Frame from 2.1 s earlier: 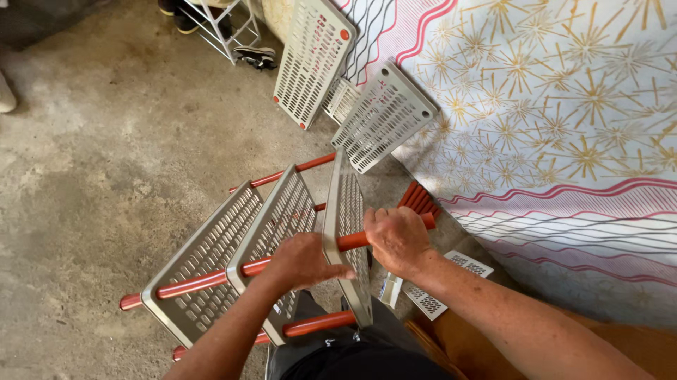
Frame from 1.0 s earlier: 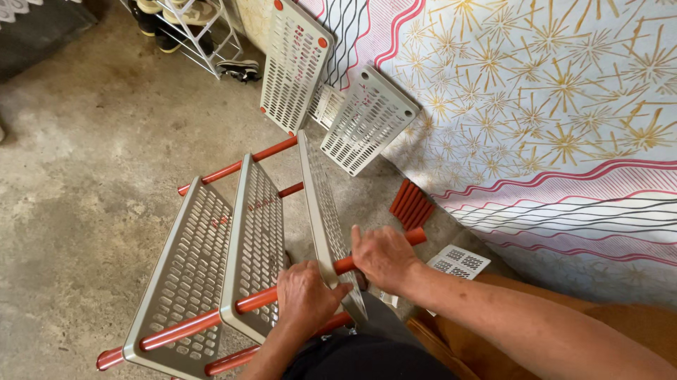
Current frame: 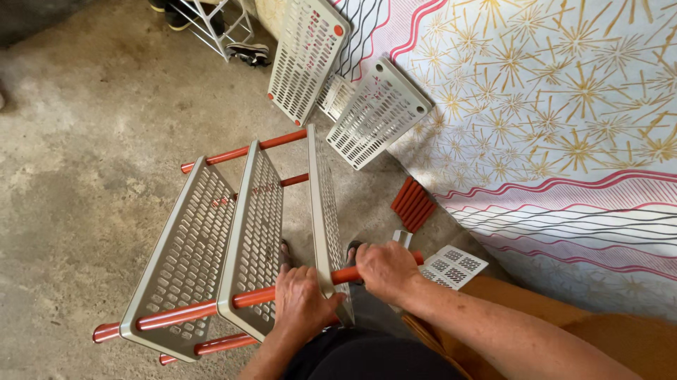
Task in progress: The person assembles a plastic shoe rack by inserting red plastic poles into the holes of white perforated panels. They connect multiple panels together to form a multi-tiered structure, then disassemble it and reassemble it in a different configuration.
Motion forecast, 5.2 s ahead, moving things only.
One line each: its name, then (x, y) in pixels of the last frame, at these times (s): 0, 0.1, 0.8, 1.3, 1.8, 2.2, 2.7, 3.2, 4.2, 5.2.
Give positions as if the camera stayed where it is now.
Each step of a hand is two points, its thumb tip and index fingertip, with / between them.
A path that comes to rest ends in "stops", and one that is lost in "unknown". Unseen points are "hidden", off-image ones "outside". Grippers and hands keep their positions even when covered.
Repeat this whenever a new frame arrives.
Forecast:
three-tier plastic shoe rack: (249, 241) (250, 244) (249, 262) (237, 256) (256, 266) (263, 260) (264, 273) (256, 276) (256, 234) (253, 269)
red plastic pole: (378, 267) (376, 266) (373, 254) (370, 285) (378, 295) (384, 301) (385, 277) (383, 285) (374, 302) (365, 289)
left hand: (343, 297)/(320, 279) (341, 297)/(318, 281) (341, 290)/(320, 277) (336, 308)/(315, 290) (335, 322)/(321, 304) (343, 323)/(331, 304) (348, 311)/(334, 294) (347, 314)/(329, 296) (338, 320)/(323, 299) (341, 311)/(323, 294)
right hand: (369, 268)/(372, 263) (370, 271)/(371, 268) (366, 262)/(368, 252) (359, 309)/(367, 302) (353, 306)/(351, 290) (351, 314)/(352, 304) (362, 281)/(367, 260) (373, 293)/(374, 289) (352, 316)/(350, 308) (353, 308)/(365, 298)

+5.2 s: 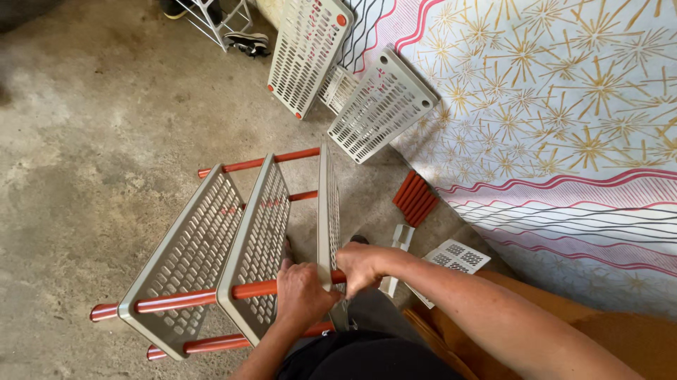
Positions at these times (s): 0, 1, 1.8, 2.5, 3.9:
three-tier plastic shoe rack: (254, 251) (253, 252) (250, 246) (249, 245) (238, 236)
red plastic pole: (365, 274) (373, 268) (378, 264) (369, 267) (383, 260)
right hand: (352, 292)/(364, 283) (373, 273)/(372, 271) (357, 270)/(357, 268) (355, 283)/(356, 266) (343, 285)/(351, 271)

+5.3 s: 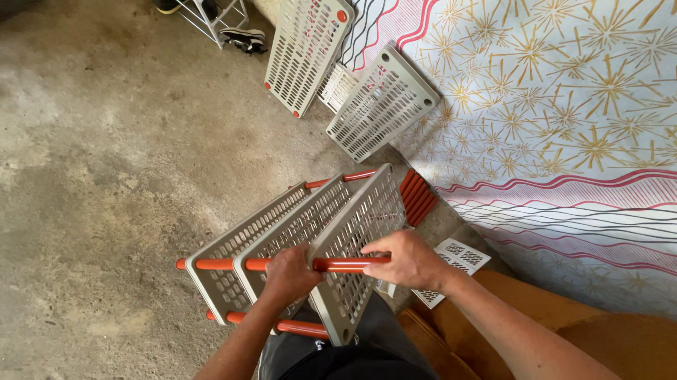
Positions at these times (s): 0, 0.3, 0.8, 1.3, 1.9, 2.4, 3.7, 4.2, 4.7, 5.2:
three-tier plastic shoe rack: (301, 251) (301, 248) (291, 245) (299, 253) (330, 225) (316, 201) (266, 184) stops
red plastic pole: (353, 264) (349, 266) (357, 247) (327, 218) (326, 177) (232, 155) (93, 107) stops
left hand: (321, 274)/(311, 263) (326, 272)/(314, 241) (325, 252)/(318, 228) (296, 239)/(292, 204) (302, 197)/(311, 171) (242, 160)/(210, 140) (351, 235)/(344, 206) (390, 220)/(383, 198) (395, 220)/(385, 204) (389, 221)/(380, 210)
right hand: (367, 270)/(364, 251) (363, 267)/(357, 253) (386, 206)/(378, 197) (359, 231)/(361, 225) (329, 191)/(337, 162) (331, 188)/(340, 166) (387, 233)/(395, 225) (392, 224)/(397, 219) (399, 224)/(399, 221) (395, 220)/(394, 210)

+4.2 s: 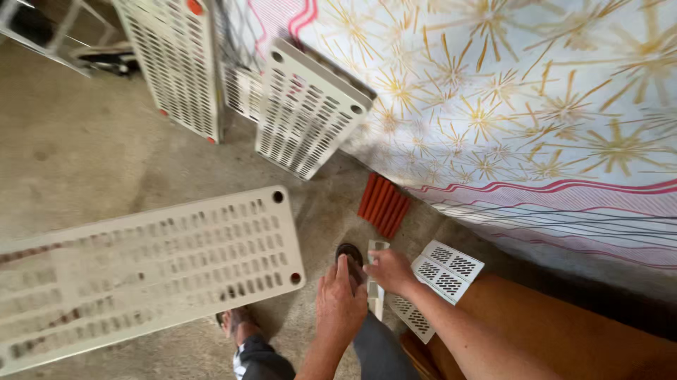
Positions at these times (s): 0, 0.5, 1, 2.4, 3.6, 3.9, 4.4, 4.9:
three-tier plastic shoe rack: (143, 277) (143, 277) (143, 277) (143, 277) (143, 277) (143, 277) (143, 277) (131, 292)
red plastic pole: hidden hidden hidden (368, 233) outside outside outside (298, 264)
left hand: (359, 288)/(341, 255) (368, 258)/(350, 236) (362, 253)/(347, 238) (363, 251)/(368, 252) (247, 374)/(271, 357) (254, 349)/(275, 350) (140, 340)/(153, 306) (272, 339)/(228, 306)
right hand: (365, 266)/(371, 252) (376, 246)/(375, 240) (370, 233)/(367, 220) (371, 273)/(371, 251) outside outside outside/(246, 363) (300, 283)/(293, 247)

